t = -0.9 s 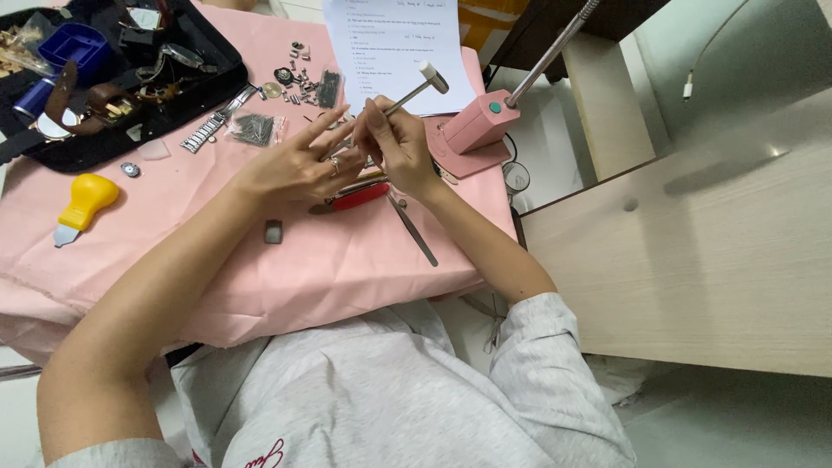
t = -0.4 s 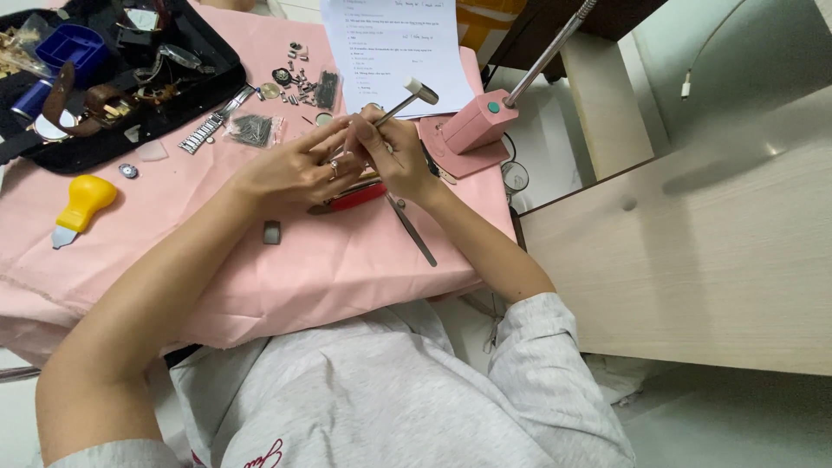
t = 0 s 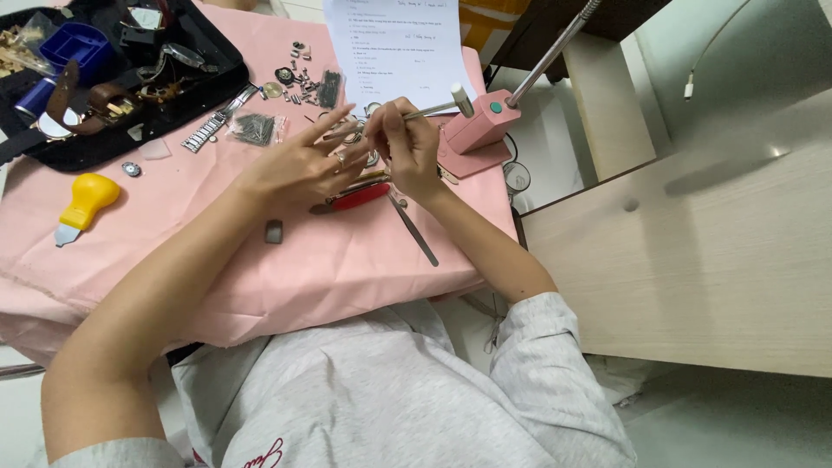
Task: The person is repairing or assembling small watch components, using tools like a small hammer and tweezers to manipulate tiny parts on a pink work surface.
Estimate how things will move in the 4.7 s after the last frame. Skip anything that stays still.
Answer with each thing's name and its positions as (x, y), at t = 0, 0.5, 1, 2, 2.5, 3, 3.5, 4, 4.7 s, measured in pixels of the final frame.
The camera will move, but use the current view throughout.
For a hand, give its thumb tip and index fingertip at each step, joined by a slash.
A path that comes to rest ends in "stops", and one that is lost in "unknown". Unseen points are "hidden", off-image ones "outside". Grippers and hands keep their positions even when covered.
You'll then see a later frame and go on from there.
small metal hammer with white tip: (413, 116) (386, 130) (381, 134) (399, 118) (390, 121) (373, 127) (368, 126) (368, 143) (363, 154)
left hand: (350, 154)/(364, 162) (340, 154)/(355, 163) (341, 152)/(358, 161) (342, 132)/(381, 104) (338, 130)/(358, 94) (321, 106)/(341, 70) (329, 111)/(338, 76) (325, 109)/(337, 90) (335, 102)/(323, 111)
right hand: (397, 112)/(369, 132) (361, 129)/(341, 144) (353, 131)/(335, 146) (399, 112)/(367, 117) (385, 114)/(360, 123) (374, 123)/(344, 136) (371, 122)/(339, 132) (356, 141)/(339, 143) (347, 149)/(331, 150)

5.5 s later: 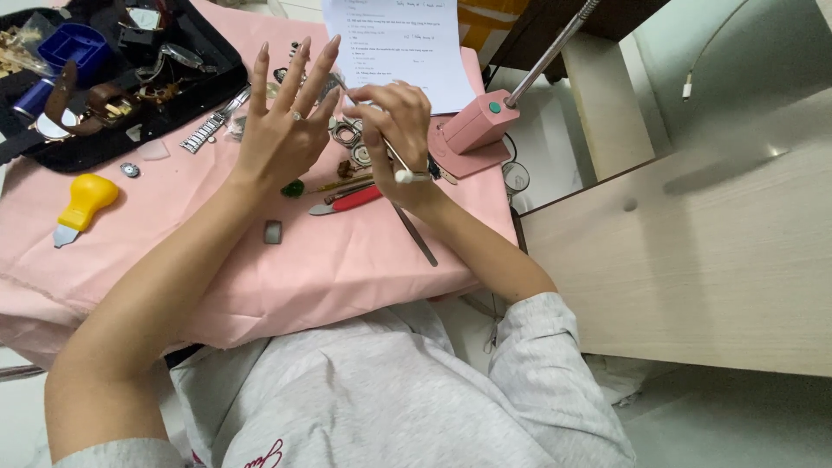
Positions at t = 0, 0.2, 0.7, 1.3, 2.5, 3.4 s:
small metal hammer with white tip: (387, 144) (367, 161) (346, 175) (347, 173) (358, 140) (347, 141)
left hand: (321, 108)/(331, 89) (343, 101)/(345, 80) (333, 98)/(359, 70) (324, 111)/(328, 88) (287, 97)/(314, 38) (308, 94)/(307, 29)
right hand: (356, 122)/(344, 113) (338, 128)/(325, 102) (315, 152)/(299, 125) (316, 149)/(300, 121) (347, 135)/(338, 125) (338, 141)/(335, 134)

